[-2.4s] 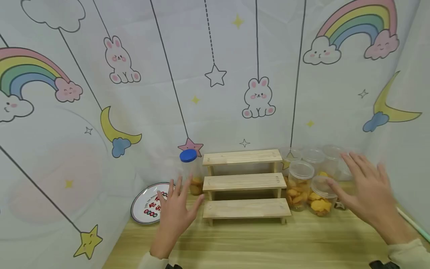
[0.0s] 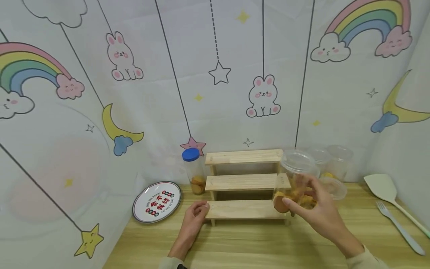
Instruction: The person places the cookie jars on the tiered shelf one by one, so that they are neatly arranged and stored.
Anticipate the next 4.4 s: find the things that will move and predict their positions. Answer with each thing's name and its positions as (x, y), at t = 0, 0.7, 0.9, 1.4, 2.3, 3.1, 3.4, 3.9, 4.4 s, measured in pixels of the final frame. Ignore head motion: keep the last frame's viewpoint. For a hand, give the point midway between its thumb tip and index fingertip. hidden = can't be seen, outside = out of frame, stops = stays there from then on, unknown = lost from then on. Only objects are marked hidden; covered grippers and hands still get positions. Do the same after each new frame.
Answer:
tall clear jar of brown cookies: (292, 182) (239, 146) (231, 142) (226, 137) stops
right hand: (285, 188) (236, 146) (229, 141) (223, 141) (245, 162) (332, 188) (324, 193) (325, 195) (332, 196)

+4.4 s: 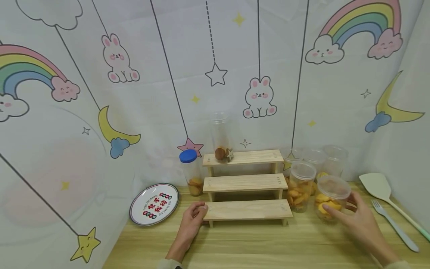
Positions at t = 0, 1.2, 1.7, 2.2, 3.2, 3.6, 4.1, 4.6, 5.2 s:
short clear jar of yellow cookies: (331, 197) (303, 179) (274, 154) (257, 146) (255, 144) stops
right hand: (328, 195) (298, 179) (269, 155) (252, 148) (284, 150) (312, 174) (302, 183) (298, 186) (298, 187)

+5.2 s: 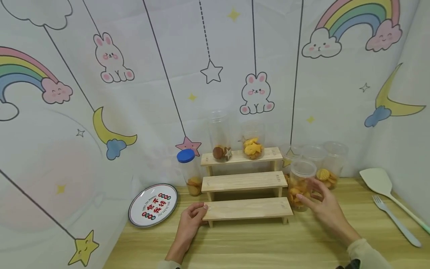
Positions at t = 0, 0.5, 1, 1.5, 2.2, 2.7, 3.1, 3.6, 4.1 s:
clear jar of orange cookies: (300, 185) (302, 175) (291, 171) (262, 167) (225, 163) stops
right hand: (297, 184) (300, 179) (289, 173) (260, 165) (225, 167) (222, 169) (243, 175) (316, 170) (331, 166)

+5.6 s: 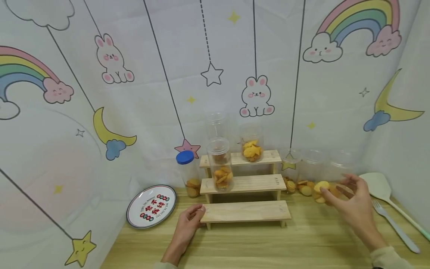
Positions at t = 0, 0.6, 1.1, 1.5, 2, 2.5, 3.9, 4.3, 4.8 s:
clear jar of round golden biscuits: (334, 179) (291, 171) (268, 169) (253, 164) stops
clear jar of round cookies: (309, 172) (309, 172) (309, 172) (309, 172) (309, 172) (309, 172) (310, 175) (309, 180) (268, 194)
right hand: (326, 180) (286, 172) (264, 169) (252, 169) (249, 172) (277, 176) (307, 175) (304, 181) (264, 195)

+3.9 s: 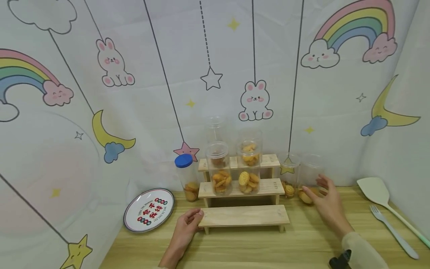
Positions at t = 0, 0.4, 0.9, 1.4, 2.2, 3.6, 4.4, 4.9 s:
clear jar of round cookies: (308, 179) (307, 184) (266, 198) (236, 201) (227, 198) stops
clear jar of small yellow biscuits: (289, 176) (289, 176) (289, 176) (289, 176) (289, 176) (290, 176) (294, 179) (292, 185)
right hand: (306, 179) (303, 185) (263, 199) (234, 204) (236, 206) (286, 179) (290, 181) (287, 189)

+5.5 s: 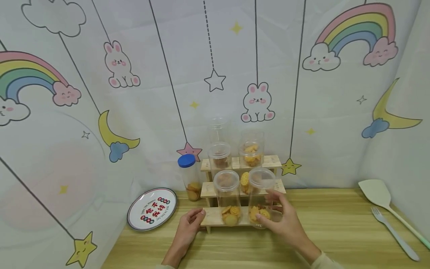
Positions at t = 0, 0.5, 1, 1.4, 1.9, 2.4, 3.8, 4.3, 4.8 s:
blue-lidded cookie jar: (191, 177) (191, 177) (191, 177) (191, 177) (191, 177) (191, 177) (180, 180) (195, 193) (212, 196)
left hand: (202, 207) (202, 207) (201, 207) (201, 207) (201, 207) (192, 199) (181, 179) (194, 191) (208, 196)
right hand: (257, 200) (254, 200) (256, 201) (280, 200) (280, 209) stops

